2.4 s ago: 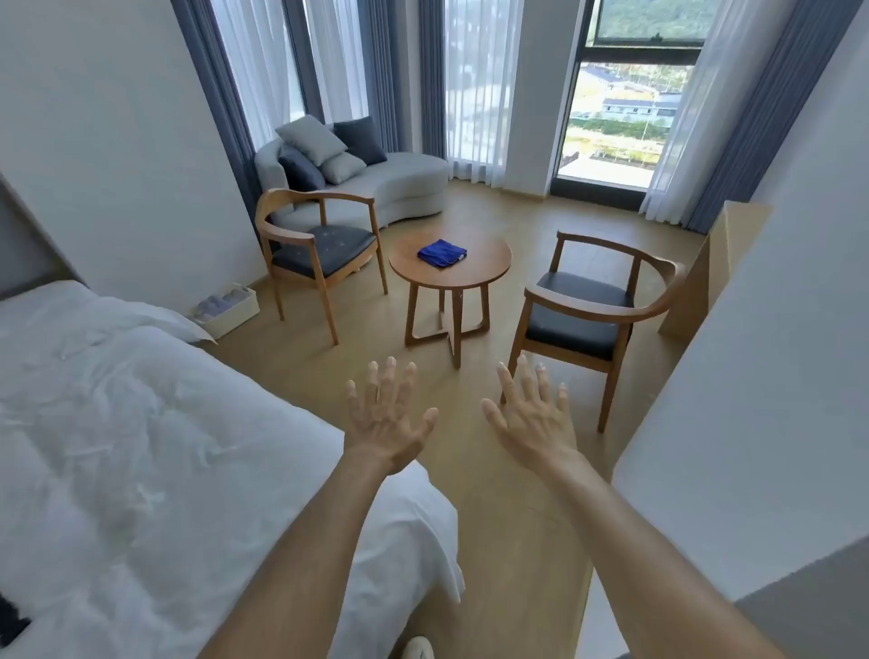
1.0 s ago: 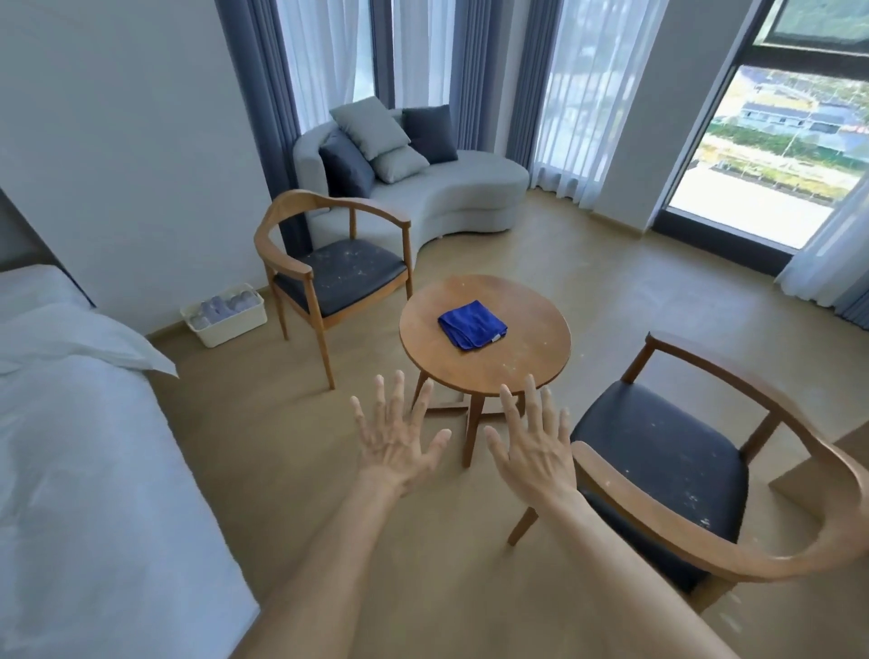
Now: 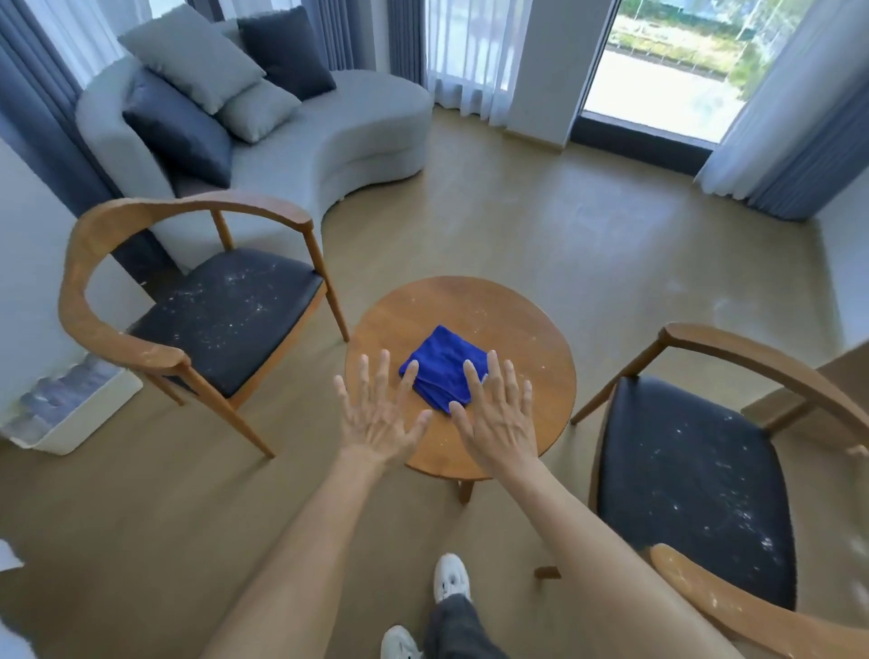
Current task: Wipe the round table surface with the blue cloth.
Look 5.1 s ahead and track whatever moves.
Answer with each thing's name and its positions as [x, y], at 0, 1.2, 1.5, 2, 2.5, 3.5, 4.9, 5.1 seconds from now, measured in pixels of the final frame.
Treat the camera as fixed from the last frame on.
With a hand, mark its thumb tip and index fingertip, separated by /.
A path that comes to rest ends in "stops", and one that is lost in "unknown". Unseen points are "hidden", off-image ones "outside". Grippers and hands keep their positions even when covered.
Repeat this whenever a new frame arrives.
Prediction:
blue cloth: [443, 367] [443, 367] [443, 367] [439, 369] [431, 379] [470, 390] [552, 442] [488, 402]
left hand: [431, 409]/[410, 355] [438, 340]/[441, 330] [440, 338]/[455, 323] [419, 338]/[425, 339] [410, 368]/[411, 361] [414, 352]/[408, 350] [446, 370]/[438, 360] [446, 372]/[437, 361]
right hand: [455, 403]/[472, 366] [465, 354]/[480, 353] [469, 376]/[484, 357] [474, 365]/[473, 363] [436, 393]/[442, 378] [452, 383]/[477, 369] [540, 423]/[564, 431] [470, 392]/[491, 383]

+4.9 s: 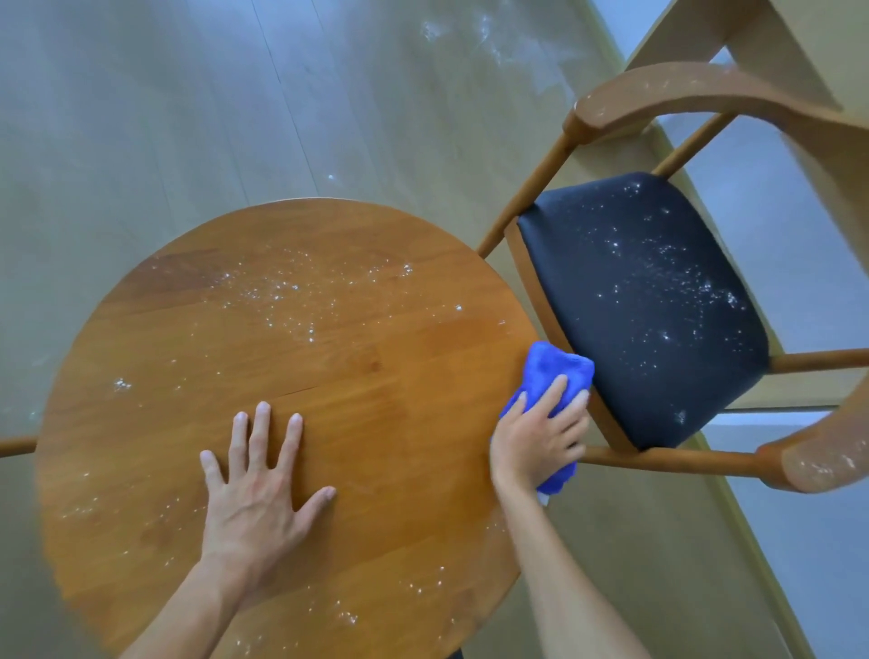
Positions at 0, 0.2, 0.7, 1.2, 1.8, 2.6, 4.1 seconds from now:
blue cloth: [549, 408] [432, 436] [502, 480] [538, 483] [480, 513] [278, 613] [129, 508]
left hand: [334, 472]/[290, 439] [336, 474]/[290, 441] [330, 482]/[286, 427] [327, 486]/[287, 414] [325, 491]/[284, 417] [343, 613]/[314, 549] [181, 510]/[164, 455]
right hand: [521, 399]/[557, 386] [399, 457]/[419, 413] [460, 490]/[495, 454] [511, 509]/[536, 470] [470, 555]/[478, 508] [385, 501]/[398, 453] [396, 499]/[407, 452]

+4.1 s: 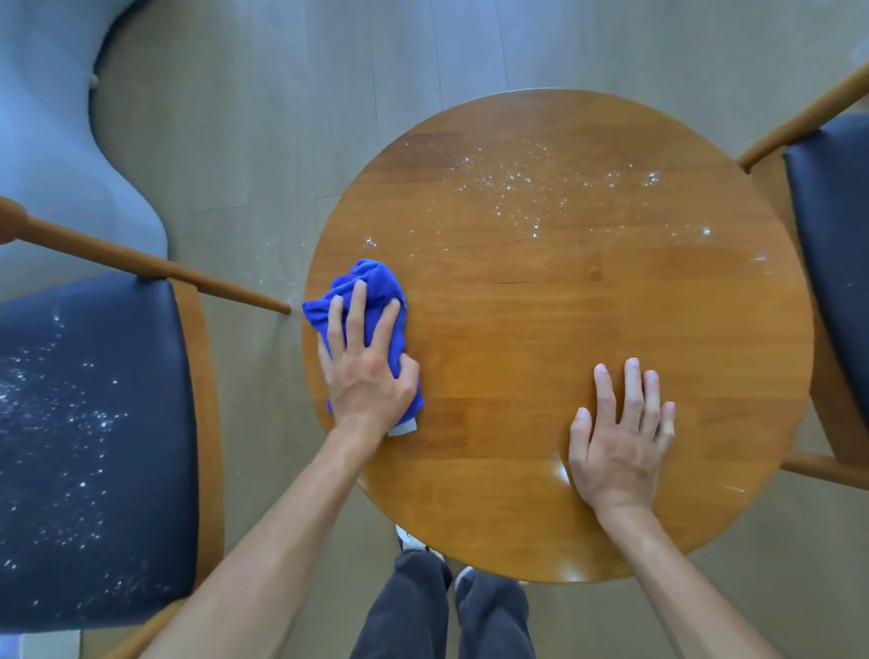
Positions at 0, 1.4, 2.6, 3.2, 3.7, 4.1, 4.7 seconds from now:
blue cloth: [364, 342] [499, 341] [484, 479] [480, 487] [402, 382] [432, 325] [499, 404]
left hand: [403, 356]/[397, 306] [525, 362]/[540, 320] [510, 524]/[540, 472] [509, 497]/[528, 475] [446, 413]/[441, 360] [461, 345]/[460, 298] [391, 312]/[385, 273]
right hand: [591, 410]/[612, 369] [552, 350]/[565, 312] [552, 351]/[563, 310] [552, 351]/[563, 311] [551, 350]/[564, 310] [552, 353]/[562, 312] [452, 376]/[481, 333]

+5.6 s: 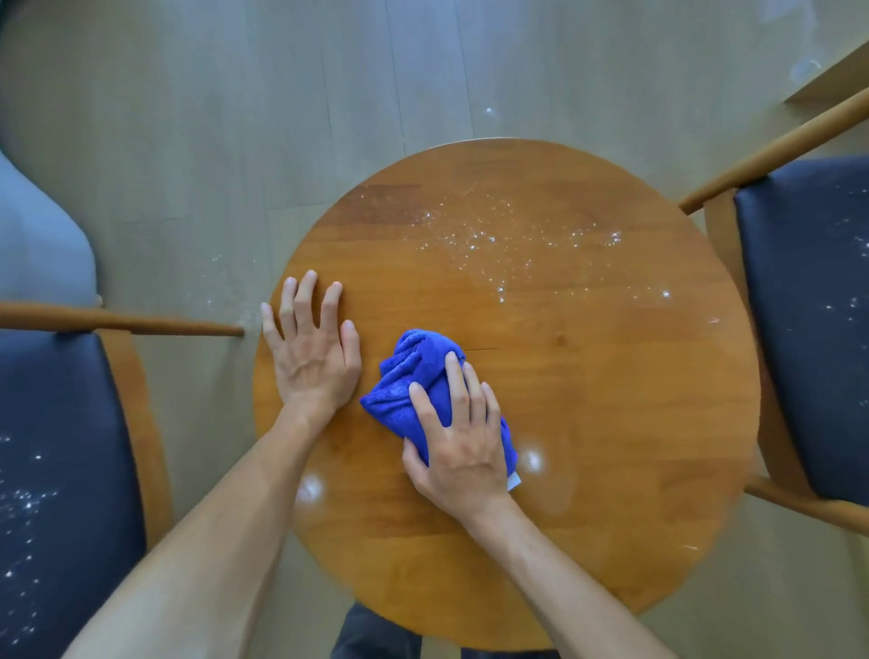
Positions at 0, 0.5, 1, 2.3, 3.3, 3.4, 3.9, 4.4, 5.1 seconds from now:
blue cloth: [434, 405] [406, 269] [680, 286] [768, 412] [361, 243] [450, 222] [351, 273] [446, 331] [377, 380]
left hand: [346, 325]/[332, 289] [337, 317]/[325, 281] [338, 318]/[324, 282] [340, 319]/[321, 283] [335, 322]/[320, 294] [330, 319]/[319, 293] [338, 271]/[302, 240] [462, 372]/[455, 310] [366, 408]/[374, 351]
right hand: [417, 429]/[421, 381] [397, 273]/[377, 244] [649, 265]/[708, 257] [758, 395]/[798, 388] [361, 269]/[341, 241] [453, 251]/[442, 218] [392, 276]/[392, 232] [542, 307]/[559, 269] [542, 306]/[560, 267]

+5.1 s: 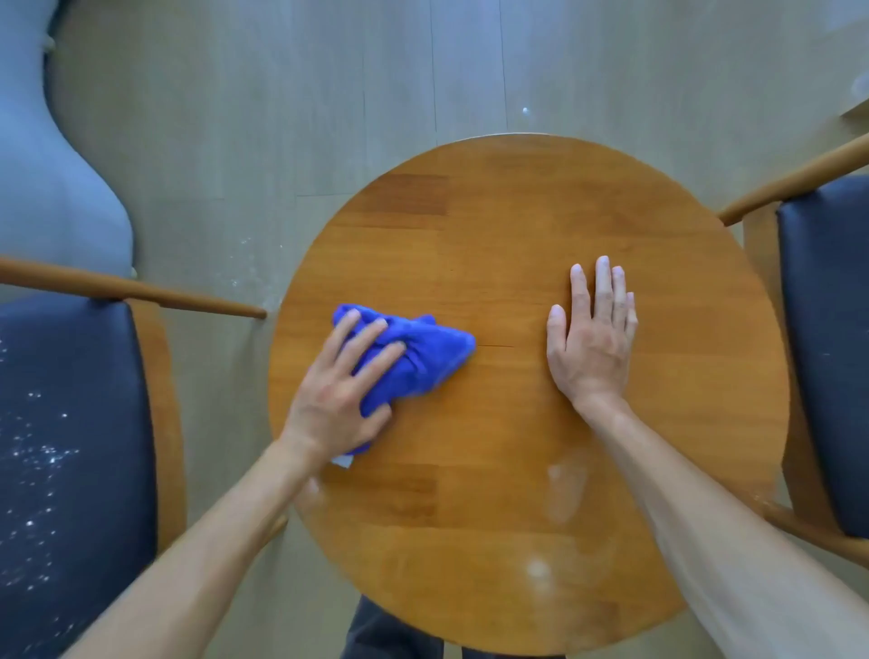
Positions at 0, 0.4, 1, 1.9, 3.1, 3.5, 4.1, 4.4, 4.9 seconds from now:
blue cloth: [391, 367] [417, 581] [440, 581] [556, 561] [727, 499] [529, 444] [485, 310] [700, 328] [373, 260]
left hand: [377, 393]/[390, 337] [420, 603]/[437, 557] [460, 604]/[466, 556] [527, 507]/[517, 447] [400, 405]/[380, 358] stops
right hand: [564, 306]/[585, 268] [562, 305]/[586, 267] [565, 304]/[588, 267] [587, 469]/[616, 432] [691, 477]/[742, 439] [487, 453]/[512, 385] [454, 322]/[484, 256] [679, 314]/[728, 284] [371, 280]/[347, 240]

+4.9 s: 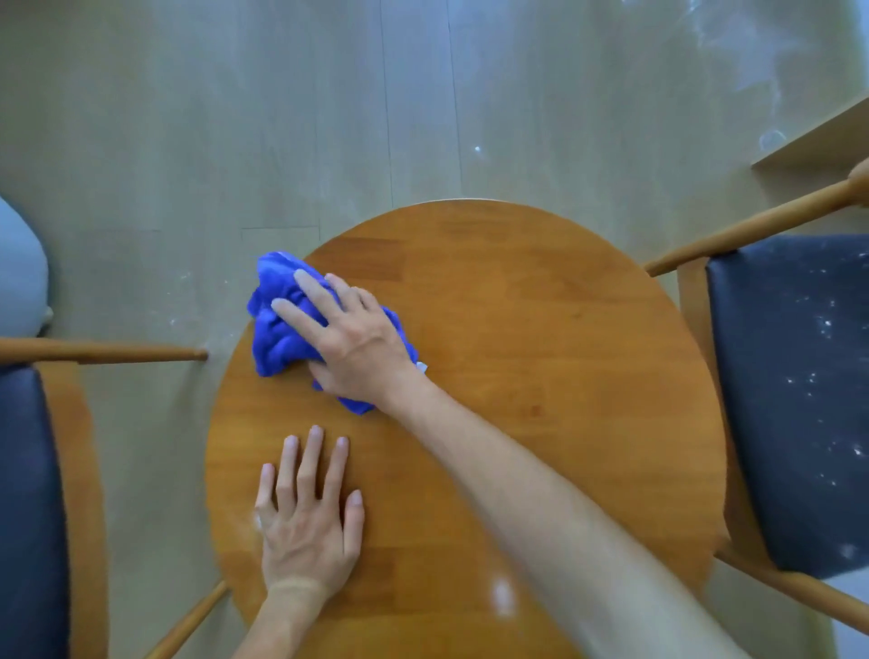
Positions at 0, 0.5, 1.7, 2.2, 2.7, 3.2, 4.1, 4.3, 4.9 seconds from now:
blue cloth: [323, 330] [445, 405] [475, 582] [645, 507] [393, 525] [299, 449] [324, 533] outside [464, 520]
left hand: [350, 485]/[331, 436] [351, 489]/[334, 434] [353, 487]/[335, 435] [352, 489]/[334, 436] [460, 549]/[426, 488] [301, 475]/[330, 425] [346, 568]/[364, 513] outside [368, 530]/[354, 476]
right hand: [321, 353]/[295, 308] [426, 432]/[445, 375] [451, 603]/[478, 554] [616, 494]/[672, 483] [525, 498]/[540, 456] [532, 500]/[548, 458] [531, 499]/[549, 455] [549, 509]/[546, 465] [409, 548]/[458, 490]

